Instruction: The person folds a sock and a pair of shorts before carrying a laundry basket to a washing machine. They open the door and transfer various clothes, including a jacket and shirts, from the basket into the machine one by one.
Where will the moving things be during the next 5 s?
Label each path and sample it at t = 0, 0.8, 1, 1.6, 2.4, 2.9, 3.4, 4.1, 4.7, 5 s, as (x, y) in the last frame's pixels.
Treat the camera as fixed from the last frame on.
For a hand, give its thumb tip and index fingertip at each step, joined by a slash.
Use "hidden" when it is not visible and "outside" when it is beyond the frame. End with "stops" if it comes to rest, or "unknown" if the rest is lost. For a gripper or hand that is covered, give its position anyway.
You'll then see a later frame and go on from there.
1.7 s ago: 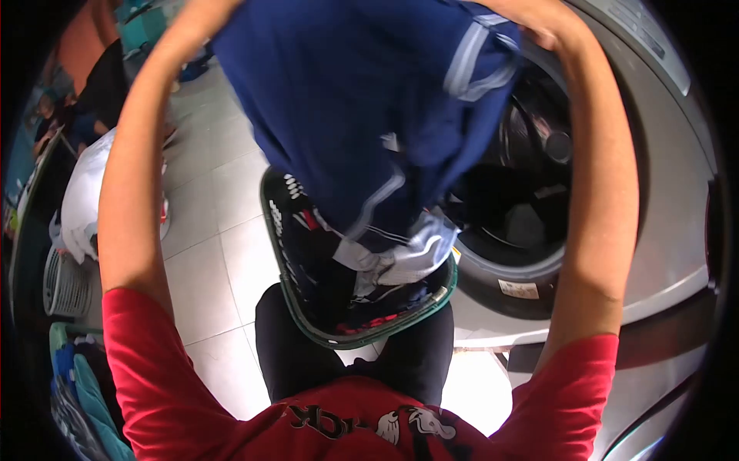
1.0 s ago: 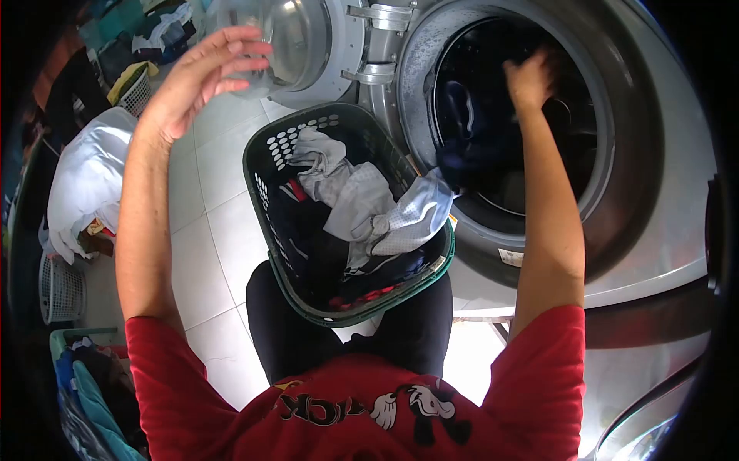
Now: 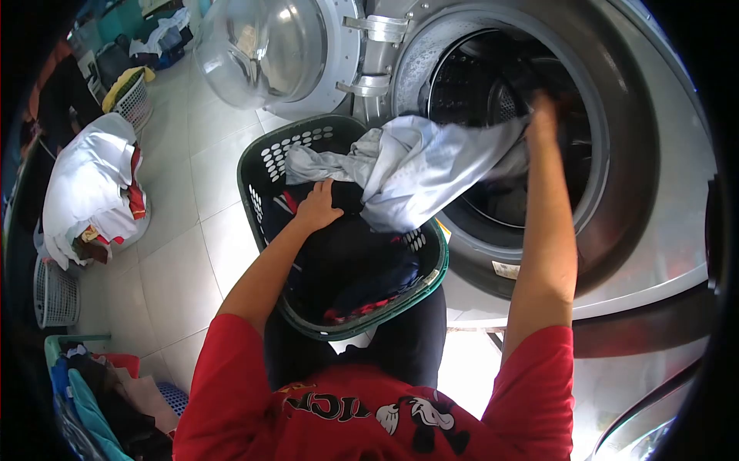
light grey garment: (421, 164) (517, 152) (530, 173) stops
navy and red jacket: hidden (372, 204) (372, 204) (364, 195) (348, 142) (363, 136) (398, 123) (389, 140) (423, 110) (378, 137)
left hand: (340, 212)/(331, 177) (290, 192)/(289, 180) (304, 201)/(302, 184) (311, 193)/(304, 175) (295, 185)/(288, 149) (350, 195)/(331, 144) (349, 174)/(346, 165) (391, 75)/(405, 54) (360, 186)/(291, 108) unknown
right hand: (539, 87)/(556, 88) (560, 111)/(573, 120) (441, 122)/(435, 114) (371, 184)/(375, 174) (384, 69)/(396, 63) outside unknown

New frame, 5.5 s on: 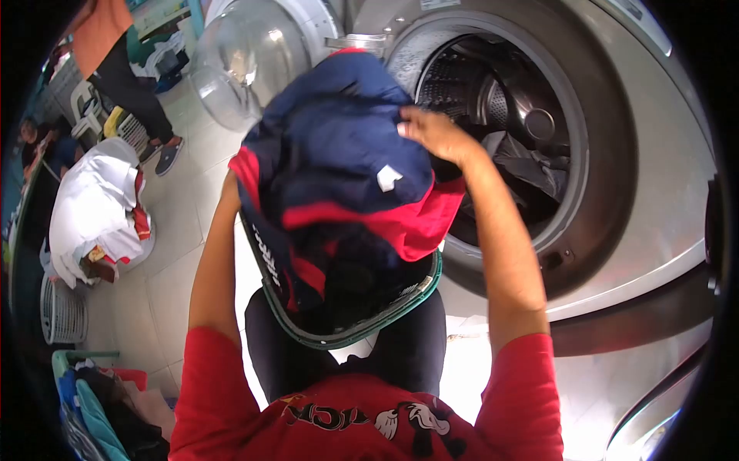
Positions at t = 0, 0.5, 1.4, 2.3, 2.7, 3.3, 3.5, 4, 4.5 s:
navy and red jacket: (344, 167) (350, 184) (377, 185) (405, 205) (379, 224) (386, 211) (393, 211) (367, 205) (368, 193)
left hand: (251, 170)/(252, 157) (330, 241)/(317, 182) (338, 137)/(326, 101) (375, 94)/(372, 83) (425, 183)/(444, 150) (325, 301)/(313, 288) (307, 246)/(312, 240) (278, 251)/(300, 243) (321, 243)/(319, 214)
right hand: (398, 130)/(407, 111) (446, 233)/(435, 213) (484, 211)/(482, 204) (496, 238)/(493, 215) (478, 259)/(492, 238) (465, 260)/(459, 250) (470, 270)/(466, 261) (366, 291)/(366, 263) (411, 248)/(404, 244)

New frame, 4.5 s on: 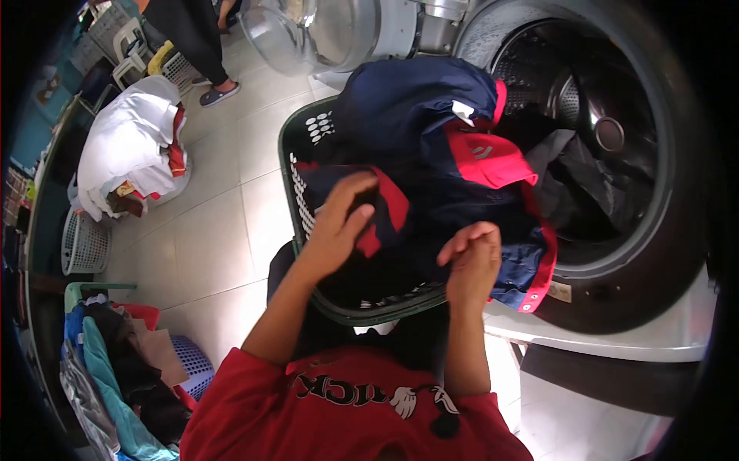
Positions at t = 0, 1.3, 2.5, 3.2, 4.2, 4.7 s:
navy and red jacket: (433, 167) (366, 88) (417, 158) (377, 198) (380, 222) (403, 198)
left hand: (370, 213)/(372, 179) outside (400, 272)/(408, 263) (248, 292)/(260, 229) (261, 249)/(262, 224) (405, 256)/(417, 236)
right hand: (468, 240)/(461, 233) (414, 58)/(422, 43) (491, 238)/(496, 236) (484, 79)/(476, 82) (453, 266)/(474, 248) (478, 257)/(488, 244)

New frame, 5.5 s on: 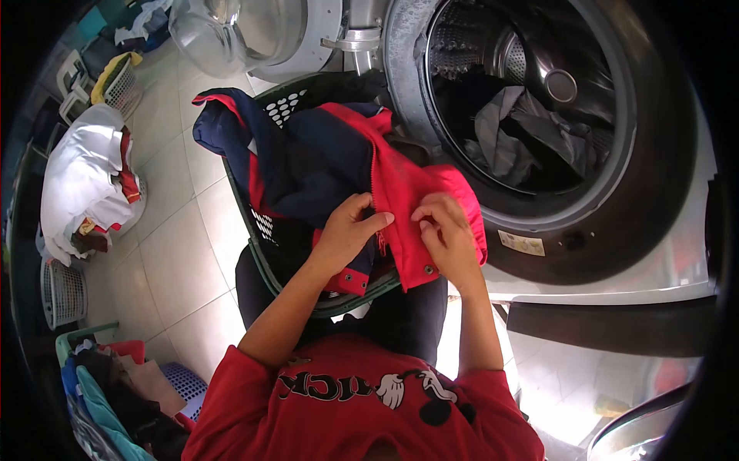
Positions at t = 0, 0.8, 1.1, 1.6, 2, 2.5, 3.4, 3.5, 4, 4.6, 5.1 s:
navy and red jacket: (346, 184) (344, 178) (345, 177) (337, 186) (439, 103) (421, 124) (467, 128) (477, 126) (469, 129) (497, 97) (445, 69)
left hand: (387, 214)/(385, 212) (362, 245)/(364, 193) (359, 250)/(363, 202) (416, 339)/(435, 336) (286, 212)/(291, 198) (304, 211)/(306, 197) (273, 173)/(274, 166) (273, 174)/(274, 167) (282, 170)/(275, 156) (276, 96)/(272, 88) (297, 189)/(294, 170)
right hand: (418, 231)/(417, 227) (401, 250)/(390, 239) (401, 231)/(399, 216) (341, 187)/(340, 157) (582, 84)/(582, 84) (397, 163)/(396, 110) (590, 80)/(603, 90) (568, 71)/(588, 80) (413, 148)/(414, 119) (574, 90)/(596, 99) (355, 153)/(368, 115)

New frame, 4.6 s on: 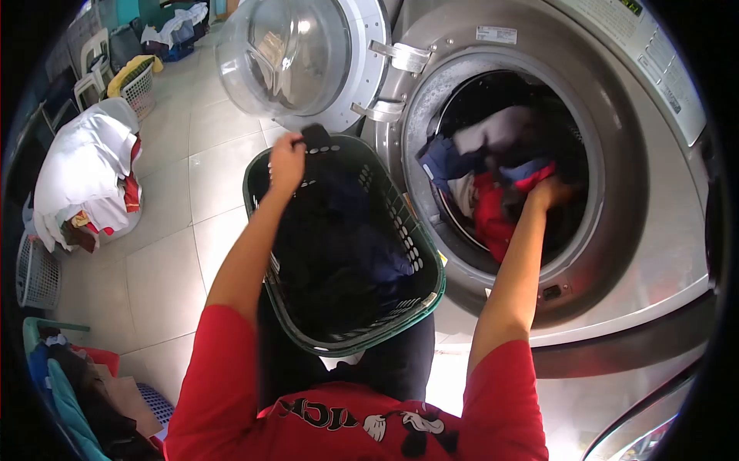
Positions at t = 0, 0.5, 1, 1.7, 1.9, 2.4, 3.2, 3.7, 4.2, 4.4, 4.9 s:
navy and red jacket: (491, 173) (452, 147) stops
navy trousers: (369, 242) (369, 242) (375, 210) (462, 148) (448, 163) (434, 217) (487, 186) (480, 190) stops
brown garment: hidden hidden hidden (355, 268) (355, 268) (355, 268) (355, 268) (355, 268) (356, 258) (367, 214) (419, 155)
left hand: (305, 147)/(302, 139) (306, 238)/(306, 220) (314, 221)/(302, 179) (348, 173)/(331, 134) (339, 189)/(331, 170) (382, 247)/(377, 226) (321, 177)/(321, 166) (302, 170)/(303, 164) (318, 179)/(320, 173) (327, 177)/(328, 176) (374, 230)/(371, 189)
right hand: (556, 168)/(574, 174) (366, 213)/(382, 181) (407, 174)/(412, 168) (565, 53)/(562, 36) (555, 72)/(561, 54) (417, 235)/(447, 189) (556, 124)/(577, 119) (366, 180)/(364, 179) (353, 246)/(349, 238) (394, 184)/(385, 174) (502, 65)/(501, 47)

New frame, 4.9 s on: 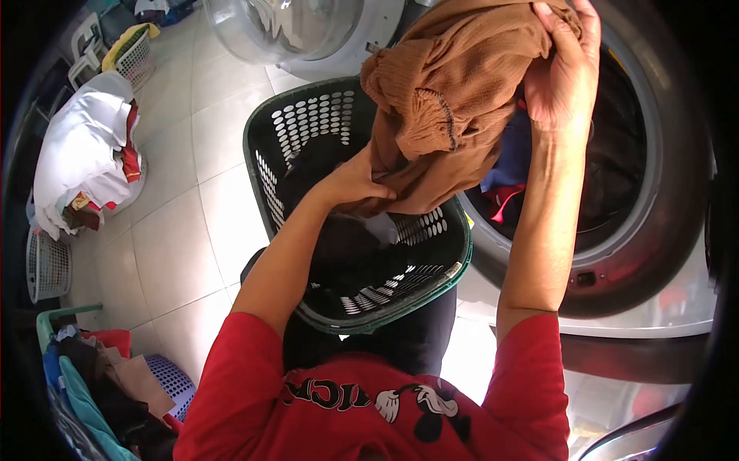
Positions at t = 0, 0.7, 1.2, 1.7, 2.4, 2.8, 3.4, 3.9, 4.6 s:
navy and red jacket: (503, 202) (503, 202) (503, 202) (503, 202) (510, 154) (503, 141) (501, 132) (494, 140) (494, 140)
navy trousers: (510, 156) (510, 156) (510, 156) (510, 156) (513, 110) (513, 101) (528, 123) stops
brown garment: (450, 104) (390, 166) (415, 151) (570, 107) stops
left hand: (396, 189)/(392, 140) (434, 142)/(426, 131) (453, 195)/(470, 158) (377, 118)/(387, 97) (359, 129)/(369, 116) (357, 128)/(366, 117) (332, 112)/(338, 104) (330, 110)/(336, 104) (337, 113)/(343, 106)
right hand: (574, 8)/outside (429, 165)/(430, 150) (482, 171)/(451, 155) (516, 95)/(529, 77) (516, 149)/(512, 138) (510, 131)/(510, 121) (477, 89)/(470, 99) (461, 97)/(456, 91) (363, 215)/(379, 209)

